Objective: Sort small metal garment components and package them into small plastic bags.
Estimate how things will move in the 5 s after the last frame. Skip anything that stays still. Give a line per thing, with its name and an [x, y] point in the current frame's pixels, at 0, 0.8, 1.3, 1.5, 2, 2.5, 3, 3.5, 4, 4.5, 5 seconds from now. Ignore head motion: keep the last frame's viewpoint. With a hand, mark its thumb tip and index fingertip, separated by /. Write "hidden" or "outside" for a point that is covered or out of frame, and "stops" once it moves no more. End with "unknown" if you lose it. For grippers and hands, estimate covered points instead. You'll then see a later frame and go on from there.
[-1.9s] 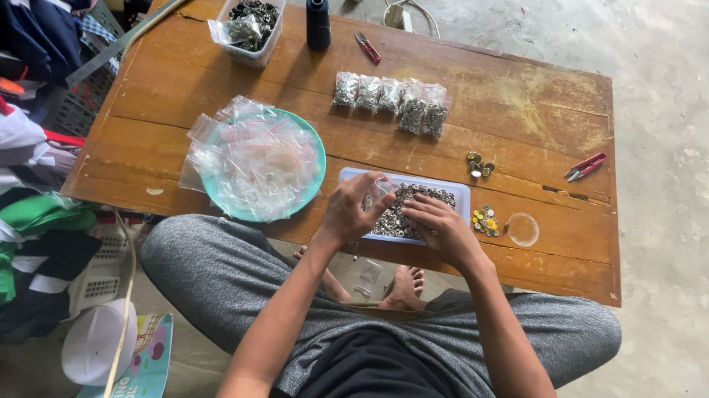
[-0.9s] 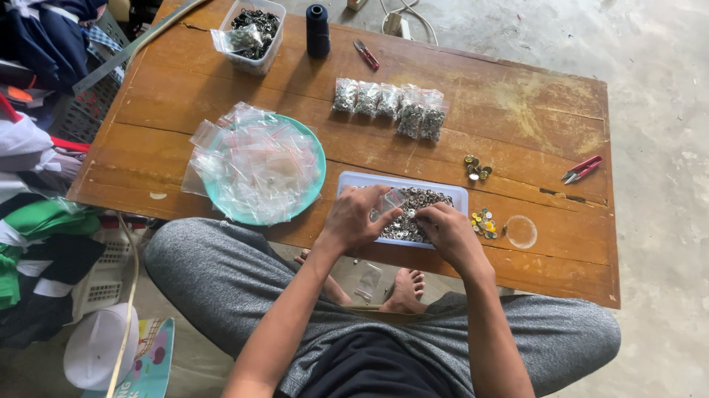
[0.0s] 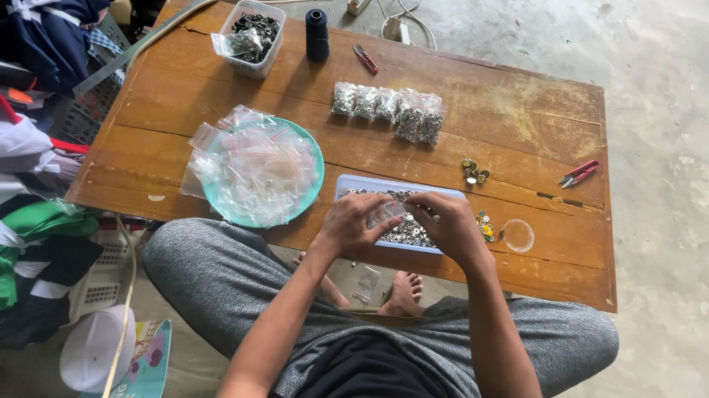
small clear zip bag with metal parts: [383, 214] [366, 194] [369, 194] [369, 195] [375, 204] [384, 211] [387, 203] [385, 198] [385, 196] [387, 206] [383, 214]
left hand: [400, 223]/[394, 207] [382, 196]/[377, 188] [383, 197]/[376, 187] [387, 197]/[378, 187] [393, 207]/[382, 195] [397, 212]/[395, 196] [398, 210]/[396, 191] [398, 206]/[395, 185] [396, 205]/[394, 188] [398, 217]/[394, 196] [401, 223]/[393, 204]
right hand: [411, 209]/[403, 203] [415, 205]/[413, 199] [415, 216]/[413, 207] [414, 214]/[413, 204] [414, 207]/[413, 196] [404, 208]/[396, 201] [411, 192]/[400, 185] [406, 226]/[400, 208] [412, 215]/[403, 207] [410, 190]/[400, 184] [396, 211]/[395, 198]

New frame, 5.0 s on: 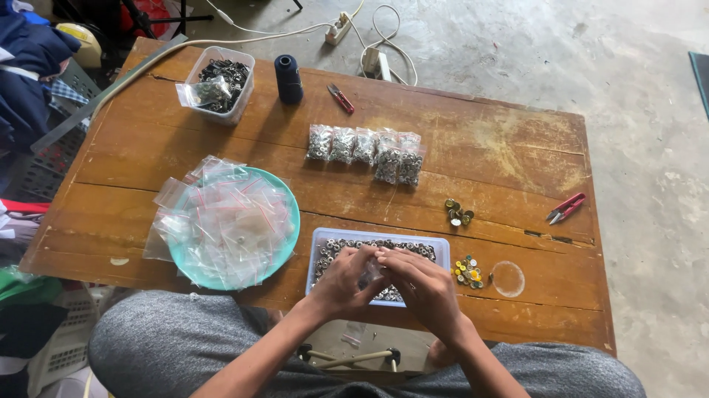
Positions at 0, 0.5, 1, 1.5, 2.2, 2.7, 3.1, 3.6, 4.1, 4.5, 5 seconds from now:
small clear zip bag with metal parts: [371, 272] [373, 266] [384, 270] [382, 270] [380, 271] [375, 269] [376, 273] [384, 277] [377, 271] [368, 262] [366, 259]
left hand: [390, 281]/[381, 260] [392, 283]/[375, 256] [389, 288]/[388, 276] [393, 289]/[392, 273] [388, 284]/[390, 280] [392, 286]/[387, 254] [395, 290]/[386, 258] [394, 289]/[395, 261] [394, 285]/[392, 252] [387, 270]/[388, 251] [385, 267]/[382, 246]
right hand: [383, 274]/[381, 262] [376, 285]/[381, 268] [404, 273]/[396, 265] [408, 268]/[397, 261] [404, 271]/[394, 266] [389, 282]/[396, 280] [386, 282]/[397, 285] [384, 284]/[402, 290] [394, 285]/[392, 278] [408, 265]/[402, 252] [402, 273]/[399, 273]

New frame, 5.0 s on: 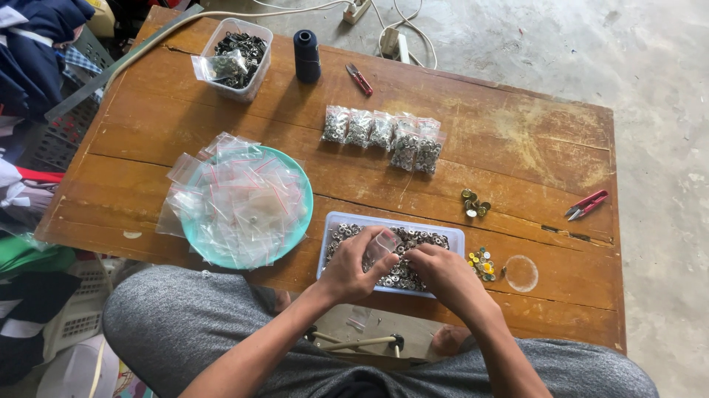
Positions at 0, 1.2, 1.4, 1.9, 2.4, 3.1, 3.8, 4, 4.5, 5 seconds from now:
small clear zip bag with metal parts: [379, 250] [391, 263] [393, 263] [381, 247] [381, 247] [389, 259] [392, 263] [387, 257] stops
left hand: [398, 259]/[396, 237] [410, 275]/[404, 247] [409, 274]/[404, 247] [400, 255]/[396, 237] [405, 262]/[392, 235] [406, 269]/[394, 249] [408, 273]/[399, 253] [403, 264]/[397, 248] [405, 262]/[400, 237] [406, 268]/[401, 247]
right hand: [413, 265]/[410, 265] [421, 263]/[408, 253] [424, 263]/[411, 251] [390, 265]/[390, 262] [415, 257]/[403, 247] [415, 259]/[404, 240] [420, 259]/[411, 242] [427, 248]/[416, 235] [394, 278]/[395, 272] [411, 261]/[406, 252]

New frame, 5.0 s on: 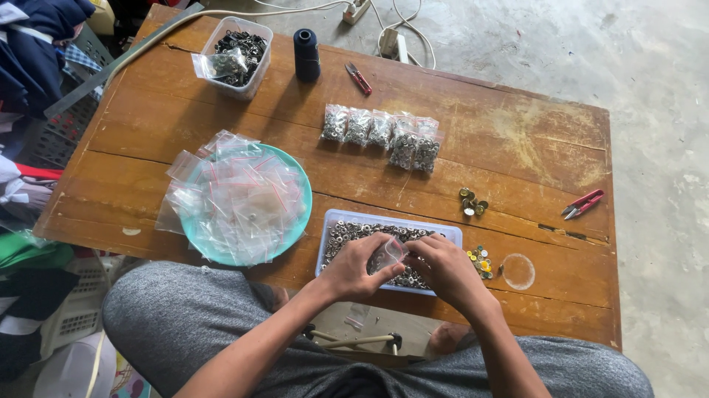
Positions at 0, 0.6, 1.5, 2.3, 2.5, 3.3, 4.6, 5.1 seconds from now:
left hand: [406, 268]/[401, 247] [408, 274]/[400, 253] [400, 256]/[395, 251] [398, 253]/[394, 251] [399, 257]/[394, 253] [409, 272]/[399, 254] [403, 258]/[396, 245] [407, 270]/[399, 248]
right hand: [410, 262]/[406, 252] [409, 263]/[401, 248] [426, 256]/[415, 253] [420, 259]/[411, 251] [421, 251]/[410, 245] [412, 258]/[403, 252] [416, 255]/[407, 249] [411, 258]/[402, 252]

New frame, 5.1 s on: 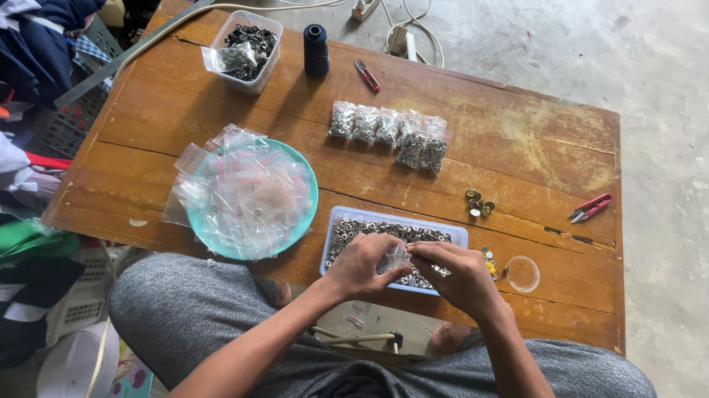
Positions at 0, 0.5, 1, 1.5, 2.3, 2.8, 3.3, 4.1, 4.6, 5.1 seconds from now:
right hand: [416, 258]/[408, 253] [417, 257]/[406, 251] [418, 254]/[408, 247] [418, 256]/[407, 245] [410, 259]/[417, 256] [416, 257]/[410, 253] [412, 257]/[410, 236] [407, 263]/[406, 252] stops

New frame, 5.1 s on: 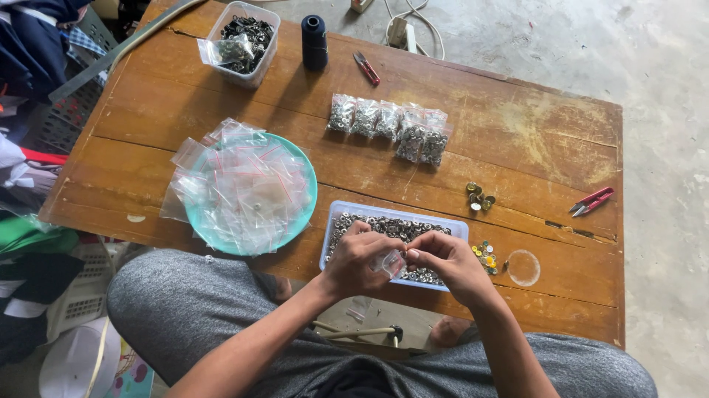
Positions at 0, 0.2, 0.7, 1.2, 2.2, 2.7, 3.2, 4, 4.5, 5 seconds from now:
small clear zip bag with metal parts: [389, 262] [388, 262] [388, 262] [385, 265] [384, 254] [383, 251] [395, 247] [396, 241] [390, 237] [383, 238]
left hand: [401, 260]/[410, 247] [402, 261]/[410, 247] [400, 262]/[409, 248] [400, 269]/[404, 253] [405, 259]/[401, 238] [405, 264]/[394, 244] [406, 265]/[403, 246] [409, 255]/[405, 242] [405, 253]/[403, 236] [403, 248]/[392, 237]
right hand: [406, 255]/[407, 249] [407, 255]/[406, 249] [404, 257]/[402, 245] [403, 259]/[402, 249] [412, 244]/[416, 231] [393, 261]/[395, 249] [416, 247]/[407, 245] [427, 241]/[422, 229] [415, 262]/[405, 241] [420, 249]/[413, 242]

